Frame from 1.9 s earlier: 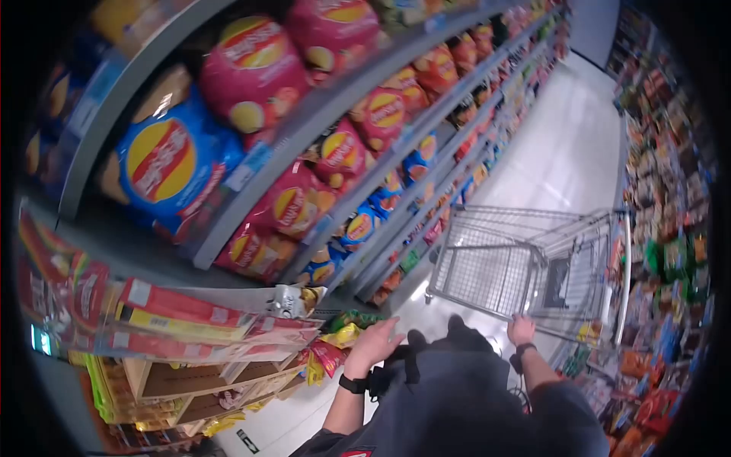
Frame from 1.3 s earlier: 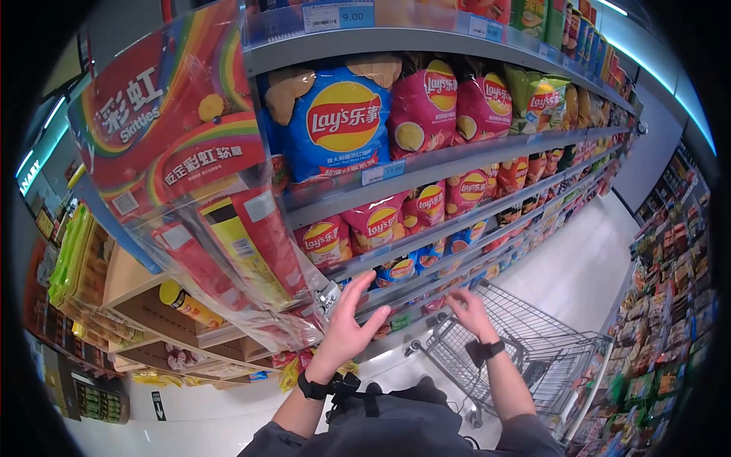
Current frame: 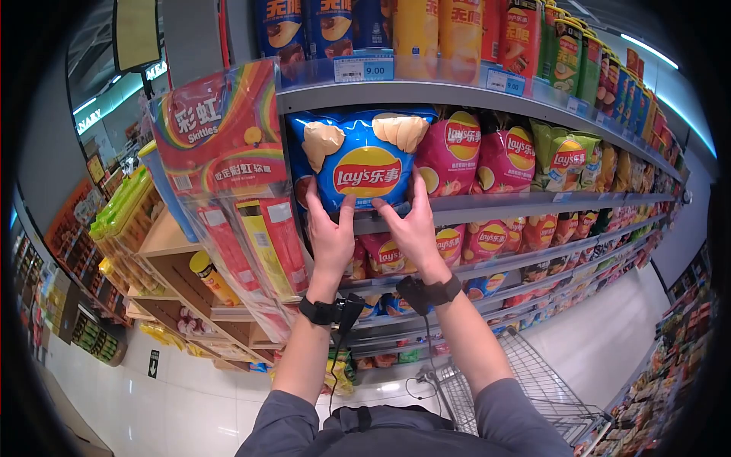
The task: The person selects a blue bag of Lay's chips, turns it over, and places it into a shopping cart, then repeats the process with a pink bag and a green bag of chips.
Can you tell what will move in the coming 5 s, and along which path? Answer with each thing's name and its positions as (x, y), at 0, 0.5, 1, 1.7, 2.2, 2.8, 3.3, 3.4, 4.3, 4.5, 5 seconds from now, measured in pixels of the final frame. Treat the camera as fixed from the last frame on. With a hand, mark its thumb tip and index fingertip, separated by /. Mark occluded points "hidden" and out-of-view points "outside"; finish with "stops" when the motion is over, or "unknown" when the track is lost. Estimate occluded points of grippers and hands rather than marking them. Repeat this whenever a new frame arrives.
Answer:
blue Lay's chip bag: (363, 162) (374, 156) (399, 196) (409, 332) (407, 334) (402, 325) (413, 334) (415, 334) (410, 328) (408, 326) (412, 312)
left hand: (350, 197)/(318, 177) (355, 198)/(320, 171) (378, 277)/(336, 210) (391, 357)/(386, 325) (386, 360)/(371, 329) (393, 361)/(371, 324) (403, 366)/(373, 318) (399, 362)/(373, 319) (396, 367)/(382, 329) (391, 361)/(374, 323) (403, 364)/(373, 317)
right hand: (378, 200)/(413, 163) (381, 201)/(409, 169) (415, 261)/(456, 217) (424, 373)/(429, 329) (431, 360)/(428, 337) (453, 344)/(439, 323) (430, 348)/(416, 341) (435, 341)/(420, 332) (443, 358)/(438, 326) (444, 351)/(434, 334) (437, 342)/(434, 323)

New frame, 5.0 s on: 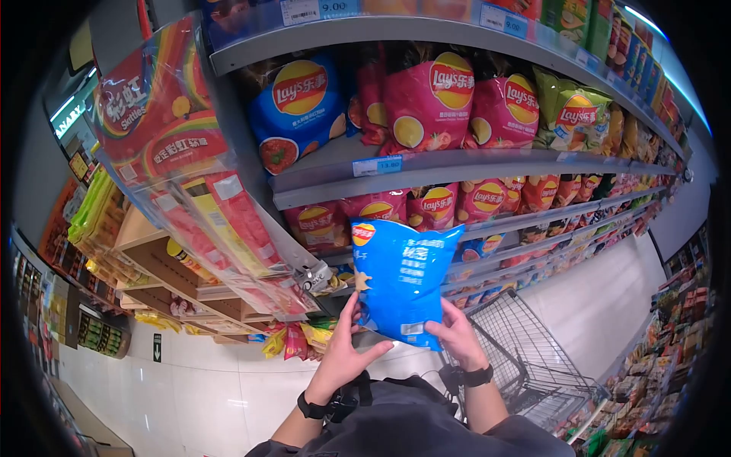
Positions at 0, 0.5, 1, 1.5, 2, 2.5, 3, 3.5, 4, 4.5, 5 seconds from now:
blue Lay's chip bag: (400, 283) (352, 300) (394, 299) (426, 307) (446, 314) (424, 319) (402, 333) (404, 339) (411, 355) (400, 330) (395, 345)
left hand: (389, 346)/(354, 294) (345, 342)/(351, 312) (352, 322)/(361, 310) (398, 344)/(395, 314) (429, 344)/(413, 319) (403, 333)/(400, 324) (370, 330)/(382, 334) (382, 369)/(377, 334) (376, 372)/(377, 350) (377, 355)/(369, 327) (352, 338)/(368, 330)
right hand: (428, 320)/(424, 296) (431, 309)/(423, 293) (428, 321)/(414, 303) (458, 328)/(449, 306) (476, 328)/(467, 313) (473, 325)/(455, 318) (439, 336)/(431, 332) (431, 375)/(432, 335) (438, 366)/(441, 347) (441, 355)/(442, 323) (428, 360)/(430, 330)

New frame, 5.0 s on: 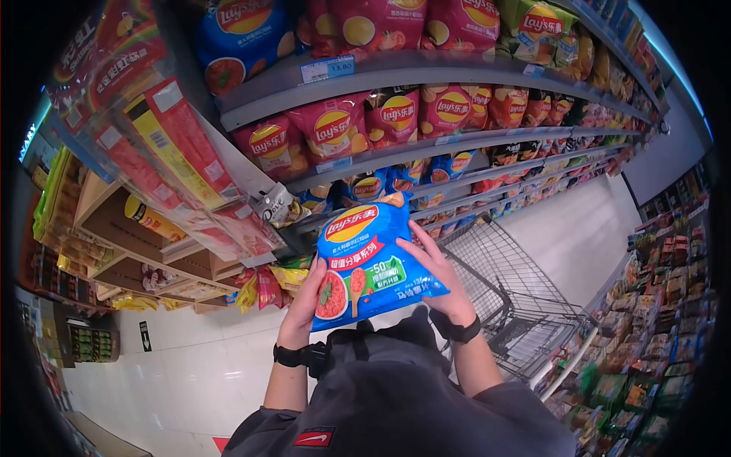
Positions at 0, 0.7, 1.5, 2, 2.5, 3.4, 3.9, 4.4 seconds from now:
blue Lay's chip bag: (368, 263) (350, 260) (421, 245) (496, 248) (542, 251) (553, 266) (531, 288) (497, 304)
left hand: (320, 261)/(337, 252) (288, 272)/(333, 272) (379, 301)/(369, 242) (446, 284)/(440, 249) (489, 266)/(487, 255) (526, 272)/(520, 254) (510, 286)/(507, 277) (480, 301)/(474, 295)
right hand: (408, 277)/(405, 239) (385, 285)/(393, 253) (449, 281)/(459, 235) (499, 272)/(496, 257) (530, 271)/(523, 263) (540, 293)/(532, 305) (521, 307)/(509, 306) (488, 321)/(480, 330)

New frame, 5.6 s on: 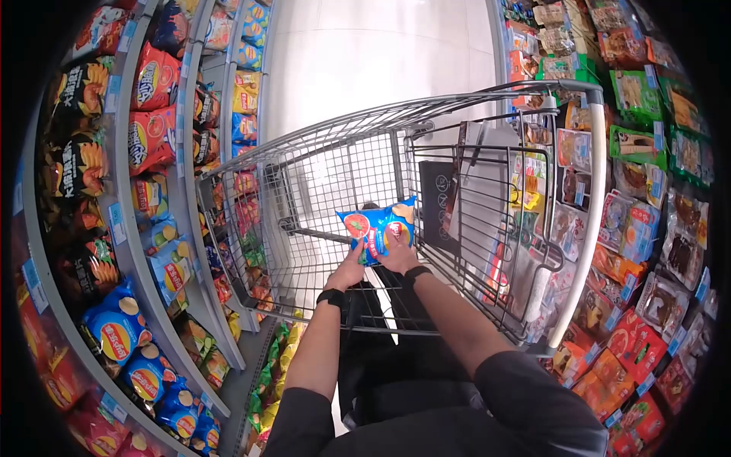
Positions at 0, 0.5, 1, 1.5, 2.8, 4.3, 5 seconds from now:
blue Lay's chip bag: (379, 231) (376, 232) (369, 246) (355, 277) stops
left hand: (359, 267)/(362, 238) (333, 258)/(329, 250) (251, 320)/(252, 303) (245, 429)/(242, 415) unknown
right hand: (379, 258)/(391, 224) (389, 249)/(389, 221) (384, 279)/(381, 266) (254, 393)/(246, 377) unknown

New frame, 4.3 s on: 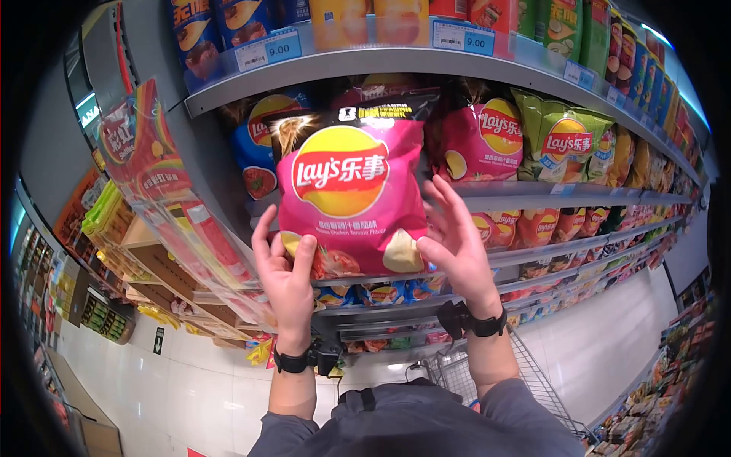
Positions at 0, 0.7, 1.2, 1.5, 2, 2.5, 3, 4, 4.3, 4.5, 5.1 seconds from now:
pink Lay's chip bag: (351, 192) (373, 322) (367, 339) (364, 344) (360, 345) (382, 343) (375, 346) (375, 367) (382, 366) (378, 369) (368, 346)
left hand: (311, 235)/(276, 207) (355, 370)/(354, 332) (345, 369)/(346, 341) (338, 370)/(339, 341) (334, 370)/(334, 340) (330, 372)/(325, 342) (343, 410)/(335, 355) (327, 396)/(346, 370) (329, 386)/(349, 369) (312, 377)/(341, 359) (329, 374)/(335, 351)
right hand: (419, 247)/(432, 186) (398, 365)/(415, 309) (377, 387)/(409, 335) (369, 389)/(399, 343) (365, 389)/(394, 347) (378, 389)/(409, 353) (372, 408)/(408, 367) (408, 388)/(388, 370) (413, 393)/(390, 373) (407, 391)/(395, 370) (374, 403)/(396, 364)

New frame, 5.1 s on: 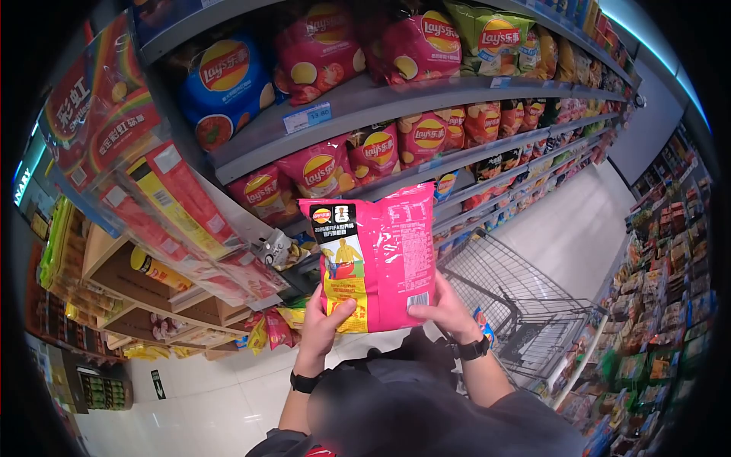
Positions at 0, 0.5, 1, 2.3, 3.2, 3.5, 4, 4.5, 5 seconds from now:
pink Lay's chip bag: (375, 260) (393, 240) (398, 236) (357, 271) (380, 272) (365, 275) (371, 282) (389, 300) (384, 308)
left hand: (351, 300)/(345, 277) (351, 301)/(345, 275) (337, 299)/(331, 292) (370, 324)/(335, 280) (334, 315)/(346, 286) (360, 329)/(342, 292) (355, 318)/(338, 291) (356, 324)/(347, 302) (348, 314)/(340, 292)
right hand: (410, 310)/(412, 263) (422, 281)/(426, 249) (424, 279)/(434, 247) (400, 308)/(402, 262) (419, 298)/(408, 271) (401, 306)/(401, 274) (410, 301)/(409, 268) (419, 309)/(419, 276) (413, 311)/(411, 278)

